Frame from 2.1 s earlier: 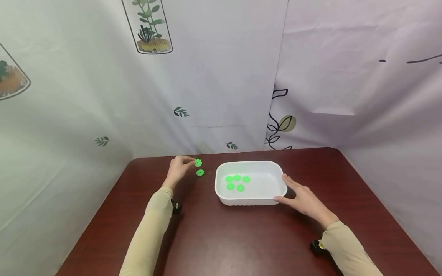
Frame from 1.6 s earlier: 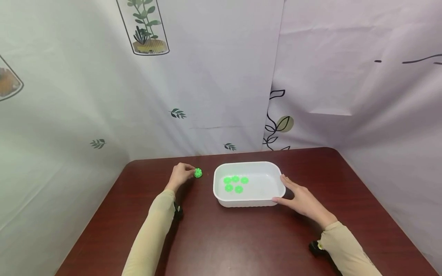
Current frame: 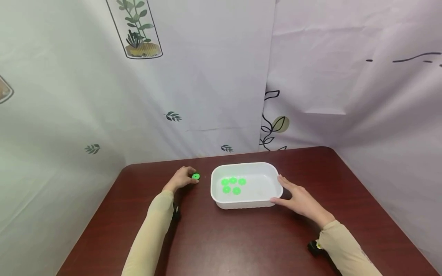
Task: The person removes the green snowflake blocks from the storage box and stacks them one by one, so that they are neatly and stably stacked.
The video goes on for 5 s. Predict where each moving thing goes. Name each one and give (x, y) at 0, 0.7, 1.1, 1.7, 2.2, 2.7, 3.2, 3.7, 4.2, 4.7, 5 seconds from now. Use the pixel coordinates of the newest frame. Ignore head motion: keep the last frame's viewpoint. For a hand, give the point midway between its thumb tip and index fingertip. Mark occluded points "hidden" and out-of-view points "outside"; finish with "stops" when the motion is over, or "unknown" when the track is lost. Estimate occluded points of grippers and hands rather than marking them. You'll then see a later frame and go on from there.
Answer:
left hand: (193, 178) (192, 179) (193, 178) (199, 170) (218, 173) (228, 185) (228, 194) (229, 195) (233, 196) stops

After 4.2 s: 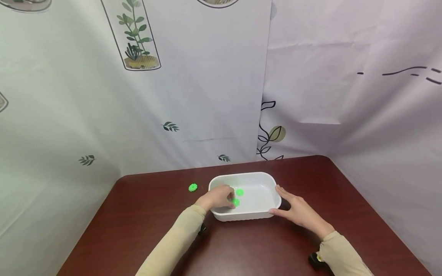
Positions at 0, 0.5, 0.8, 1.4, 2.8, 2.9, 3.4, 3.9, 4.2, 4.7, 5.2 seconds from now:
green snowflake block: (236, 202) (237, 202) (238, 203) (239, 198) (192, 180) (192, 182) (193, 186) (194, 187) (194, 185) hidden hidden
left hand: (231, 207) (232, 206) (232, 205) (234, 197) (184, 179) (185, 181) (185, 185) (188, 185) (193, 187) stops

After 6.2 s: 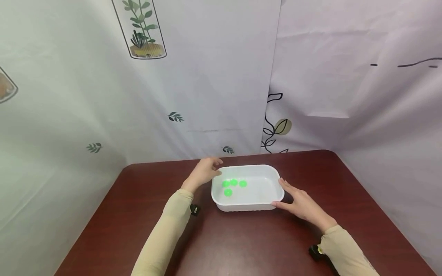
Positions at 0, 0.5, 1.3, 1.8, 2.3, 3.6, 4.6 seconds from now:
green snowflake block: (228, 192) (228, 192) (228, 192) (235, 194) (243, 192) (244, 194) (241, 187)
left hand: (219, 169) (228, 184) (227, 192) (233, 193) (241, 192) (243, 194) (240, 181)

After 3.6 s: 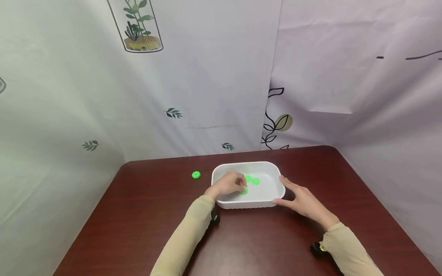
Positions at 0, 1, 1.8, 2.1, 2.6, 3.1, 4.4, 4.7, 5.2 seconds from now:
green snowflake block: (244, 191) (241, 184) (214, 168) (201, 169) (197, 173) stops
left hand: (243, 191) (240, 179) (210, 163) (196, 166) (191, 169) (189, 171) (194, 176) stops

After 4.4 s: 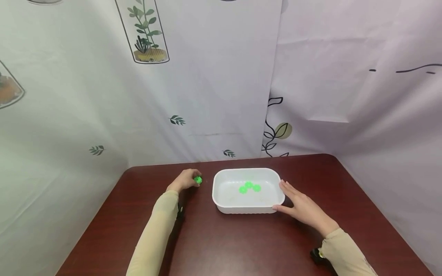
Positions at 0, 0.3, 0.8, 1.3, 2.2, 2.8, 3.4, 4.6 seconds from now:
left hand: (196, 182) (196, 183) (197, 182) (196, 181) (200, 176) (218, 162) (246, 157) (258, 187)

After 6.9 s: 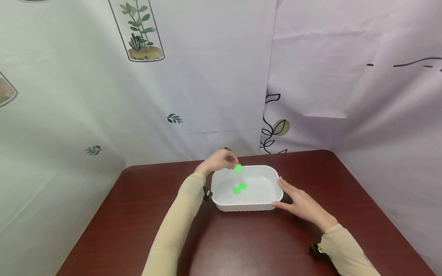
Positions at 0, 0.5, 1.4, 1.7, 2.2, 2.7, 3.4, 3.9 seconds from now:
green snowflake block: (238, 168) (218, 163) (197, 175) (198, 176) (198, 178) (200, 177) hidden hidden
left hand: (235, 166) (213, 161) (190, 173) (191, 174) (191, 175) (199, 179) stops

